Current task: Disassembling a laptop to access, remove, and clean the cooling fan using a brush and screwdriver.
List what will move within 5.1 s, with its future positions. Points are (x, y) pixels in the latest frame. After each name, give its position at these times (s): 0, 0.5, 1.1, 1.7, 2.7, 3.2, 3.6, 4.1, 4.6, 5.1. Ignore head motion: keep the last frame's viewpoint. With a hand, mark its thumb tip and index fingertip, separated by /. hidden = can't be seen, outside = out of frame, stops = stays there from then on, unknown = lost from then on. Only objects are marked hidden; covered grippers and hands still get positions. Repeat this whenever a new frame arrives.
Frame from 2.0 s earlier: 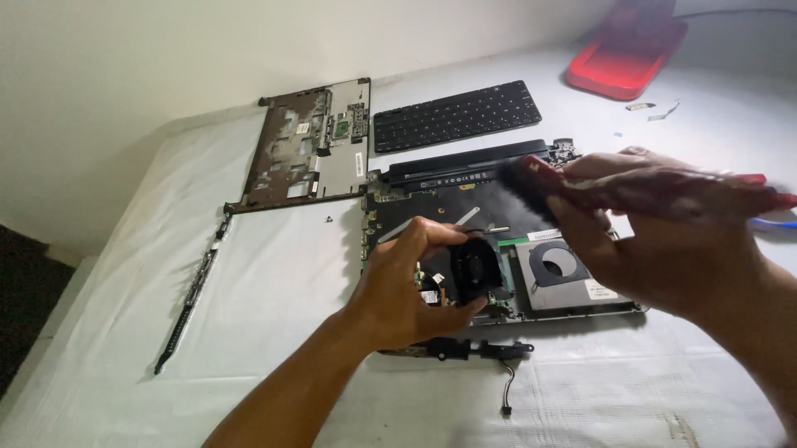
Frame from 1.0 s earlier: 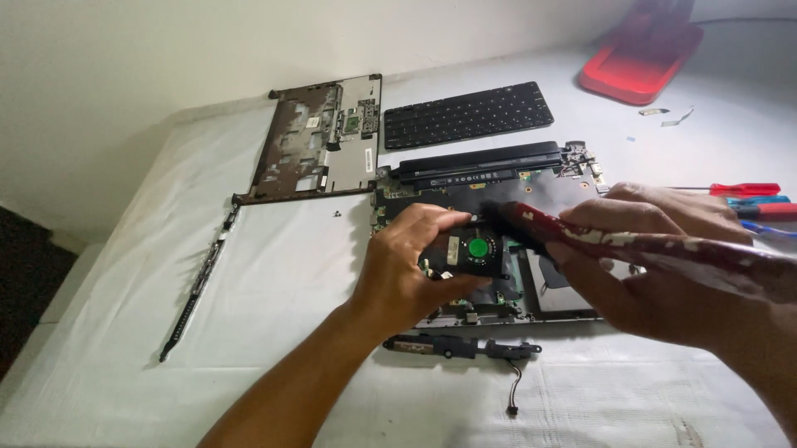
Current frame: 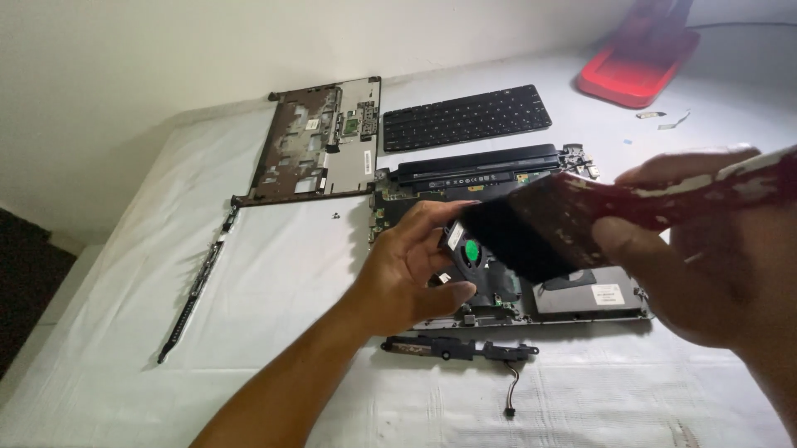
red-handled paintbrush: (623, 208) (631, 224) (612, 220) (630, 194) (641, 195) (634, 160) (630, 201) (662, 134) (776, 99) (710, 143)
black laptop cooling fan: (467, 253) (465, 249) (462, 236) (482, 267) (462, 246) (463, 253) (446, 229) (430, 221) (449, 235) (455, 239)
left hand: (473, 293)/(476, 211) (474, 294)/(480, 208) (476, 300)/(471, 199) (480, 306)/(483, 209) (474, 287)/(458, 215) (474, 294)/(459, 221) (460, 266)/(437, 199) (437, 259)/(426, 191) (452, 270)/(447, 201) (458, 275)/(451, 208)
right hand: (601, 225)/(601, 208) (594, 242)/(603, 205) (583, 236)/(592, 211) (586, 212)/(600, 183) (606, 210)/(628, 178) (605, 180)/(607, 150) (584, 221)/(597, 188) (628, 149)/(649, 127) (780, 86)/(785, 88) (698, 140)/outside

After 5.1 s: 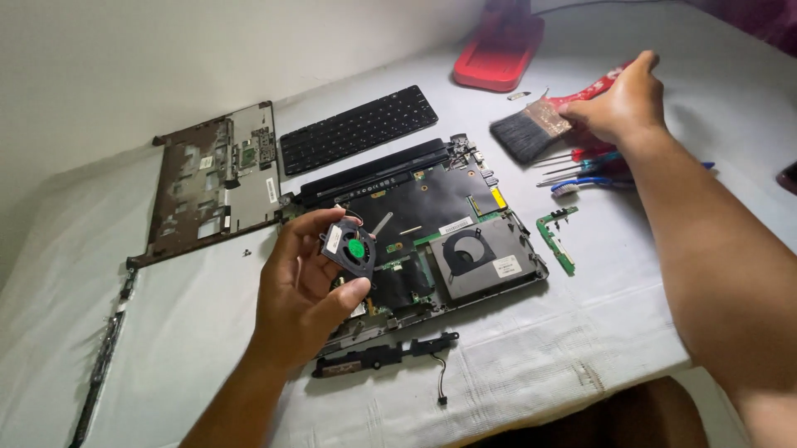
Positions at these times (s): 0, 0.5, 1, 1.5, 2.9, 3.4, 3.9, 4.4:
red-handled paintbrush: (567, 109) (567, 123) (548, 124) stops
black laptop cooling fan: (350, 248) (380, 252) (390, 256) (429, 241) (616, 220) (618, 210) stops
black speaker bar with wire: (386, 355) (386, 355) (386, 355) (386, 355) (402, 340) (400, 339) (392, 344) (389, 345)
left hand: (361, 281)/(341, 219) (381, 287)/(359, 227) (391, 289)/(375, 226) (404, 302)/(385, 234) (407, 339)/(391, 323) (408, 338)/(389, 321) (387, 335)/(379, 329) (378, 358)/(377, 347)
right hand: (558, 109)/(629, 75) (568, 120)/(588, 111) (422, 279)/(396, 208) (446, 268)/(421, 208) (620, 246)/(629, 206) (611, 236)/(649, 214) (618, 231)/(652, 219) (479, 228)/(490, 222)

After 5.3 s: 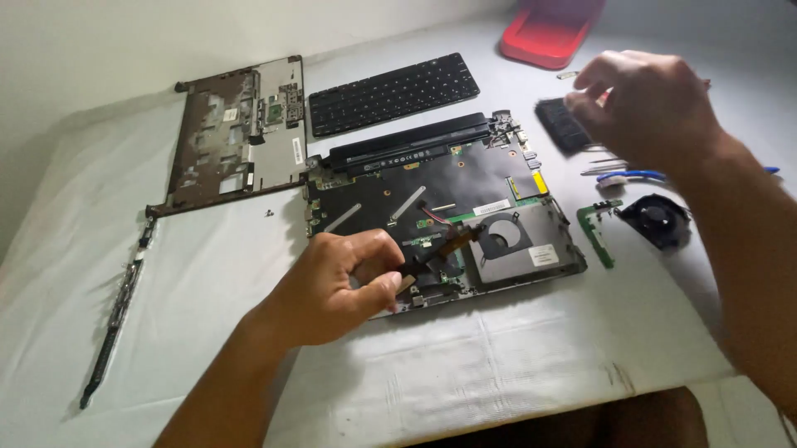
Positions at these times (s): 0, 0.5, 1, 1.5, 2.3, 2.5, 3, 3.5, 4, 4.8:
red-handled paintbrush: (595, 115) (612, 107) (609, 69) (561, 84) (522, 167) (472, 291) (495, 238) (502, 217) (507, 246) (508, 215)
black speaker bar with wire: (426, 255) (416, 231) (416, 234) (401, 229) (375, 208) (378, 191) (367, 171) (365, 168) (383, 192) (366, 193)
left hand: (399, 280)/(398, 286) (392, 246)/(400, 240) (394, 249)/(402, 242) (394, 253)/(402, 220) (389, 226)/(388, 188) (383, 226)/(383, 183) (364, 211)/(367, 168) (357, 206)/(363, 167) (365, 209)/(374, 175) (368, 214)/(365, 203)
right hand: (573, 99)/(584, 99) (572, 111)/(625, 113) (595, 68)/(621, 50) (553, 110)/(566, 99) (500, 173)/(509, 131) (457, 246)/(444, 222) (476, 217)/(467, 195) (491, 201)/(485, 172) (493, 236)/(505, 198) (483, 191)/(478, 172)

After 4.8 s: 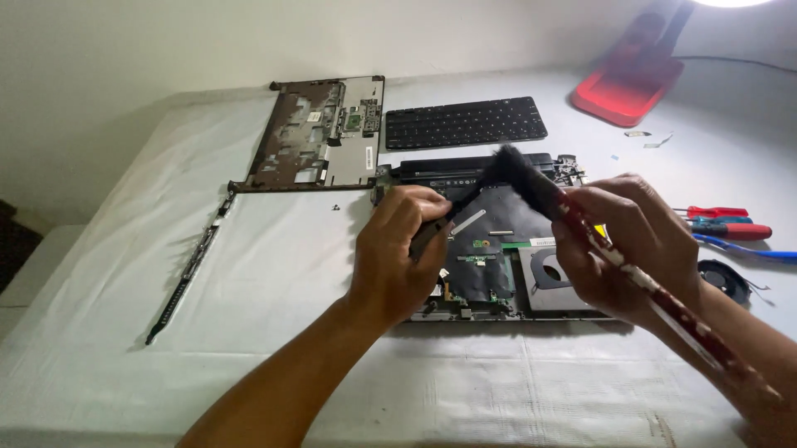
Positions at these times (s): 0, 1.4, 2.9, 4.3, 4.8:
red-handled paintbrush: (600, 243) (621, 211) (558, 290) (568, 296) (616, 217)
black speaker bar with wire: (461, 203) (461, 210) (484, 197) (486, 202) (497, 218)
left hand: (448, 224)/(447, 214) (454, 229)/(455, 204) (454, 251)/(450, 172) (466, 241)/(446, 177) (458, 240)/(473, 218)
right hand: (561, 223)/(564, 203) (580, 208)/(593, 184) (523, 270)/(527, 254) (536, 282)/(527, 266) (579, 192)/(582, 188)

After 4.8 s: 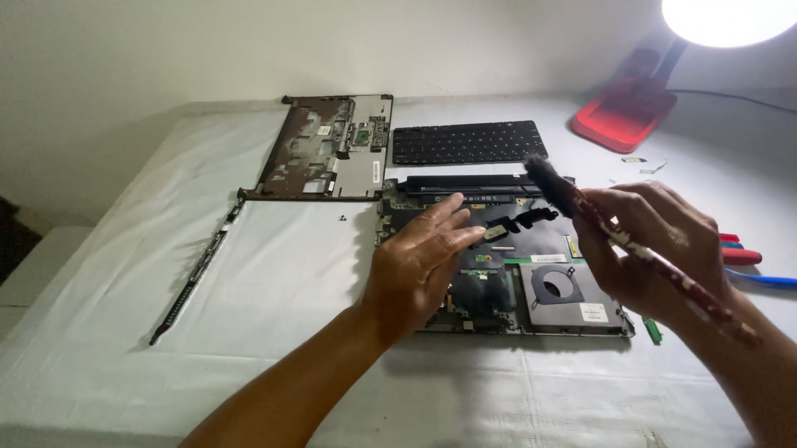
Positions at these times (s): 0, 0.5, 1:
red-handled paintbrush: (613, 231) (590, 257) (608, 264)
black speaker bar with wire: (501, 229) (483, 226) (465, 229)
left hand: (463, 249)/(477, 229) (468, 245)/(469, 218) (459, 245)/(455, 199)
right hand: (578, 207)/(581, 204) (561, 234)/(560, 227) (562, 254)/(571, 234)

